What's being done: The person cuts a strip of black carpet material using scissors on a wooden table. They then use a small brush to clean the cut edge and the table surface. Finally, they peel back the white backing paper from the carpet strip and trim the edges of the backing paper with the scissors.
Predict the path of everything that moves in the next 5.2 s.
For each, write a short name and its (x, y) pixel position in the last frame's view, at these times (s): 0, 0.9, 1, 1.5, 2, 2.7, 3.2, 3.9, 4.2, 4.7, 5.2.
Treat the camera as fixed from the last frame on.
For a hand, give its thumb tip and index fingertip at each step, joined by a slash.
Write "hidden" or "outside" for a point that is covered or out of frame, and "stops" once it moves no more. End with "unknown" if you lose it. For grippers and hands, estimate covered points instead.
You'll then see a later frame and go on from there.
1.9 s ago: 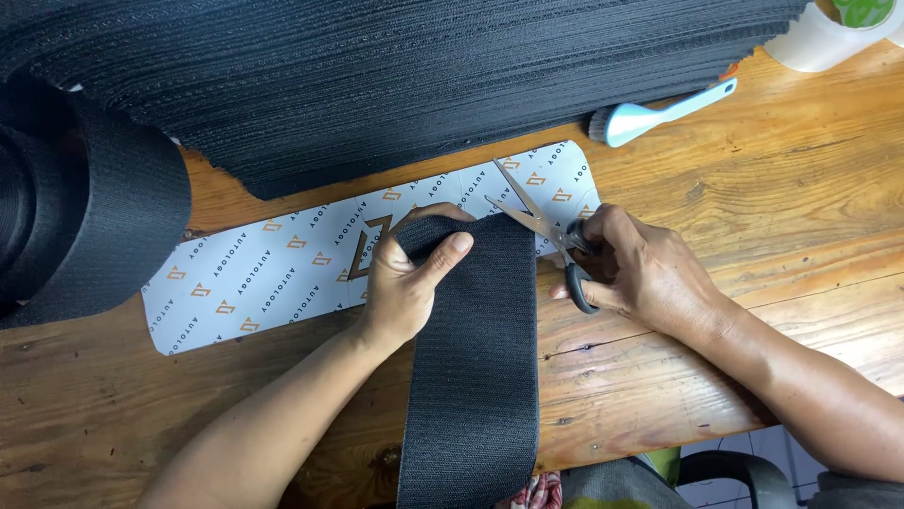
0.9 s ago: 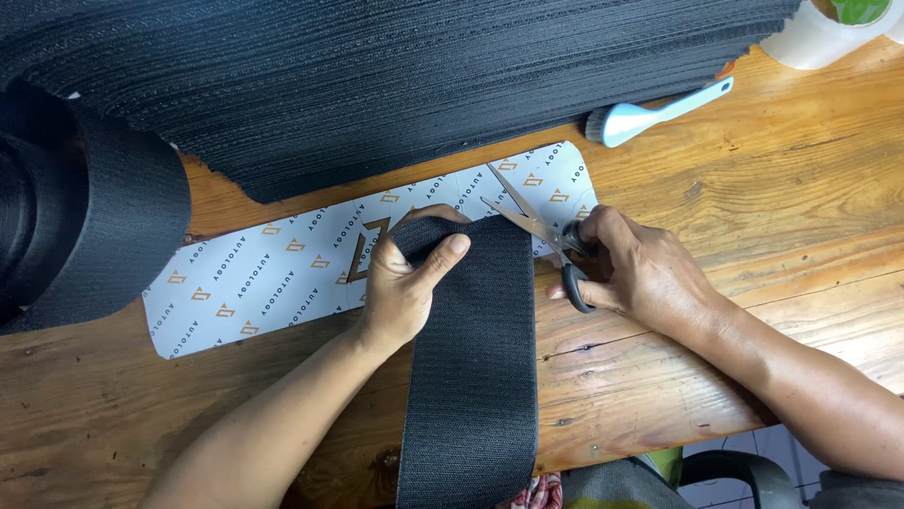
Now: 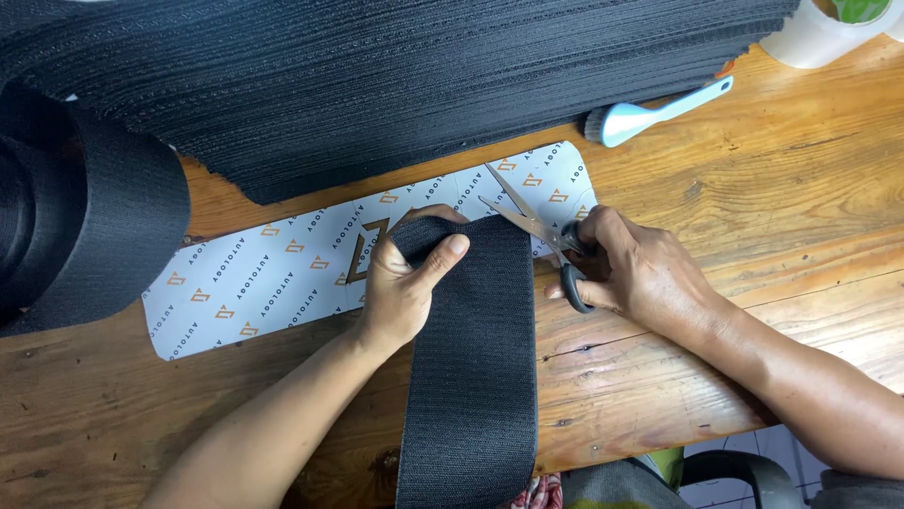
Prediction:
black carpet strip: (472, 376) (474, 379) (474, 376) (475, 387) (483, 392) (552, 467) (549, 480) (543, 411) stops
black-handled scissors: (549, 235) (598, 203) (641, 175) (647, 163) (598, 191) (547, 246) (646, 215) (577, 244) (556, 258) (552, 261) (546, 259)
left hand: (464, 241)/(463, 222) (466, 239)/(464, 216) (466, 241)/(464, 214) (482, 250)/(471, 227) (480, 264)/(486, 233) (506, 297)/(524, 249) (494, 289)/(508, 268) (483, 273)/(481, 249) (483, 278)/(485, 258) (488, 283)/(501, 268) (486, 285)/(497, 255)
right hand: (560, 290)/(588, 237) (574, 262)/(602, 230) (599, 229)/(625, 200) (585, 228)/(597, 191) (565, 234)/(606, 185) (526, 288)/(549, 232) (578, 290)/(594, 227) (588, 299)/(605, 243) (590, 297)/(601, 251) (583, 303)/(596, 247) (573, 312)/(589, 241)

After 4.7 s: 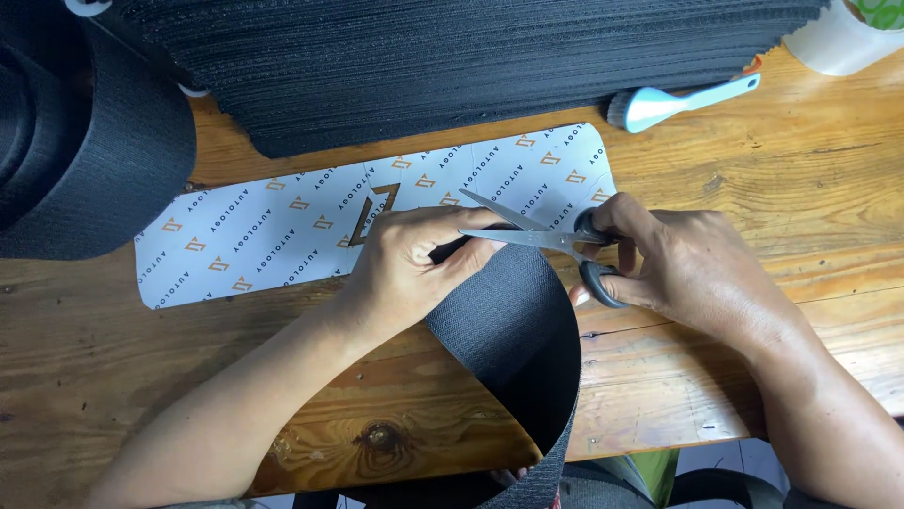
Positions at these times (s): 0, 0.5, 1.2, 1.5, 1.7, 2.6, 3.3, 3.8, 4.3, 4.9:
black-handled scissors: (561, 240) (554, 238) (553, 236) (553, 235) (554, 236) (553, 239) (577, 228) (562, 233) stops
right hand: (589, 286)/(608, 228) (578, 294)/(600, 223) (581, 283)/(597, 227) (584, 281)/(596, 228) (583, 277)/(599, 230) (586, 283)/(607, 241) (575, 266)/(573, 249) (603, 272)/(604, 226) (604, 268)/(608, 226) (599, 265)/(610, 228)

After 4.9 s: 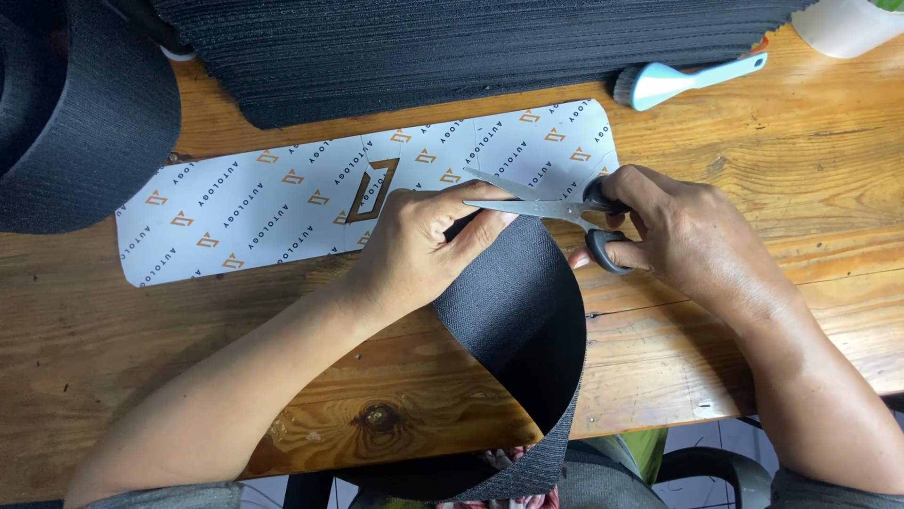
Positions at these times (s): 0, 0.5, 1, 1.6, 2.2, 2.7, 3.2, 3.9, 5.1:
black-handled scissors: (566, 211) (564, 208) (562, 210) (609, 173) (564, 216) (567, 212) (565, 211) (565, 211) (646, 152)
right hand: (601, 245)/(614, 207) (597, 244)/(613, 209) (587, 256)/(614, 221) (593, 226)/(634, 202) (590, 266)/(613, 209) (582, 262)/(614, 203) (591, 255)/(612, 205) (595, 246)/(620, 210) (613, 209)/(648, 173)

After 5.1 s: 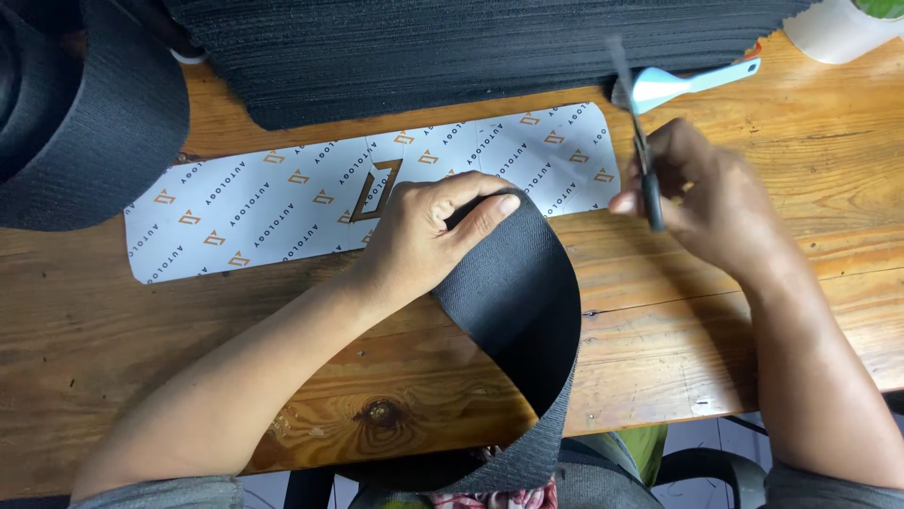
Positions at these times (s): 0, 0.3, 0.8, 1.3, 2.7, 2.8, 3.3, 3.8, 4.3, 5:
black carpet strip: (545, 353) (550, 320) (587, 313) (704, 245) (643, 364) (645, 356) (657, 315) (611, 322) (549, 358) (535, 362)
black-handled scissors: (643, 153) (582, 197) (742, 174) outside (542, 259) (533, 266) (582, 212) (790, 256) (663, 327) (577, 248)
left hand: (511, 204)/(518, 202) (499, 164)/(499, 141) (591, 277)/(577, 147) (422, 377)/(417, 369) (500, 474)/(502, 458) (507, 496)/(499, 476) outside outside/(571, 402) (501, 335)/(494, 254) (470, 248)/(490, 218)
right hand: (611, 208)/(645, 173) (559, 284)/(544, 217) (636, 277)/(635, 114) (897, 105)/outside (533, 314)/(547, 264) (539, 313)/(550, 264) (575, 241)/(598, 209) (655, 264)/(722, 239) (572, 322)/(626, 297) (526, 267)/(549, 228)

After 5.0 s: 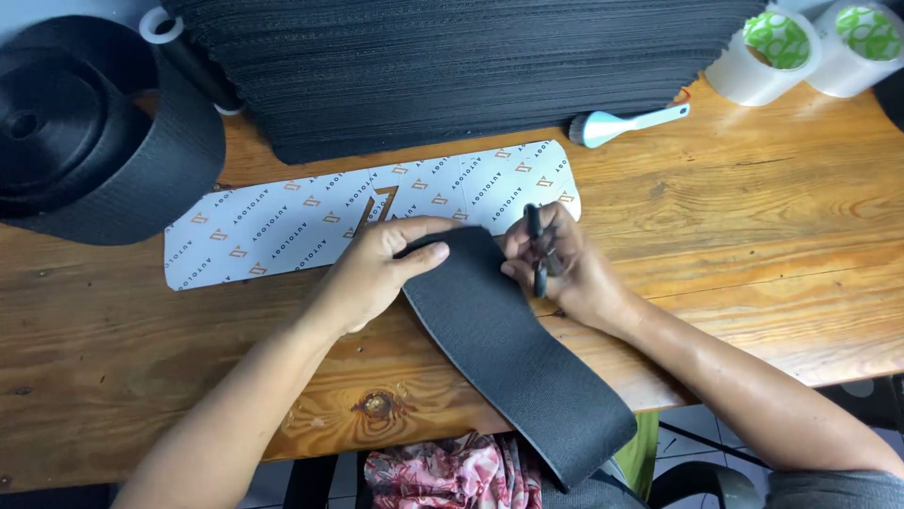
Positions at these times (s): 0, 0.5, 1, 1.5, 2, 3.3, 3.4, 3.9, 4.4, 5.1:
black carpet strip: (508, 346) (498, 340) (492, 336) (486, 339) (487, 343) (484, 342) (484, 342) (484, 342) (486, 341) (513, 317)
black-handled scissors: (542, 252) (511, 258) (514, 270) (511, 276) (509, 274) (508, 272) (509, 273) (508, 273) (548, 231) (543, 194)
left hand: (449, 245)/(465, 223) (446, 247)/(457, 231) (444, 248)/(449, 230) (446, 254)/(454, 237) (443, 257)/(454, 239) (443, 250)/(454, 242) (443, 250)/(454, 242) (444, 249)/(453, 246) (445, 245)/(450, 228) (419, 268)/(437, 200)
right hand: (500, 269)/(518, 236) (505, 304)/(515, 258) (520, 322)/(543, 270) (518, 326)/(538, 274) (513, 319)/(535, 283) (511, 316)/(535, 284) (510, 317)/(534, 284) (509, 317)/(536, 287) (517, 283)/(533, 264) (503, 248)/(514, 216)

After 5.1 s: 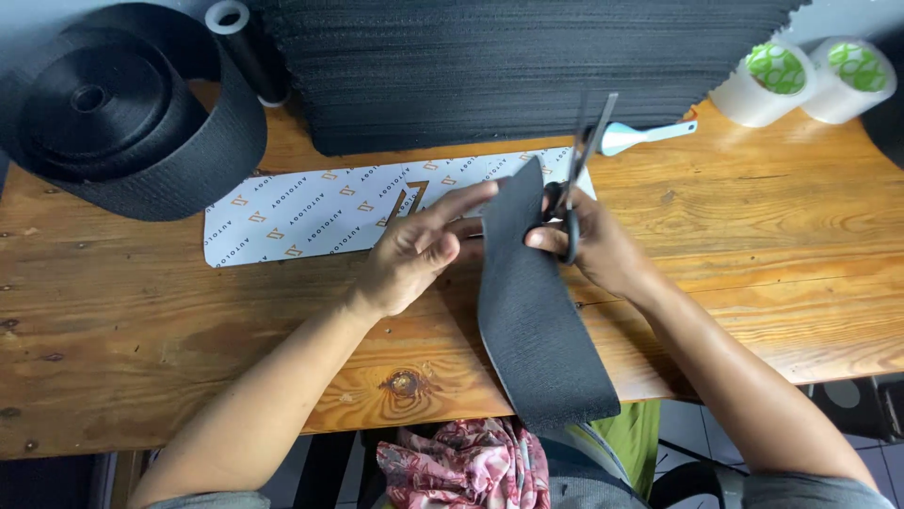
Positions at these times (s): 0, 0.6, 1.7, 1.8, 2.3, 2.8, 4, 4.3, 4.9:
black carpet strip: (534, 304) (506, 347) (494, 335) stops
black-handled scissors: (568, 191) (555, 190) (513, 260) (513, 260) (509, 260) (508, 261) (507, 262) (509, 262) (515, 259)
left hand: (467, 242)/(485, 183) (473, 234)/(471, 214) (468, 225)/(457, 205) (468, 224)/(458, 206) (466, 229)/(452, 214) (468, 233)/(445, 220) (474, 234)/(446, 228) stops
right hand: (528, 239)/(538, 211) (523, 235)/(524, 210) (514, 302)/(544, 273) (516, 298)/(543, 273) (508, 298)/(531, 276) (513, 290)/(532, 273) (512, 295)/(533, 273) (514, 294)/(535, 273) (524, 285)/(540, 269)

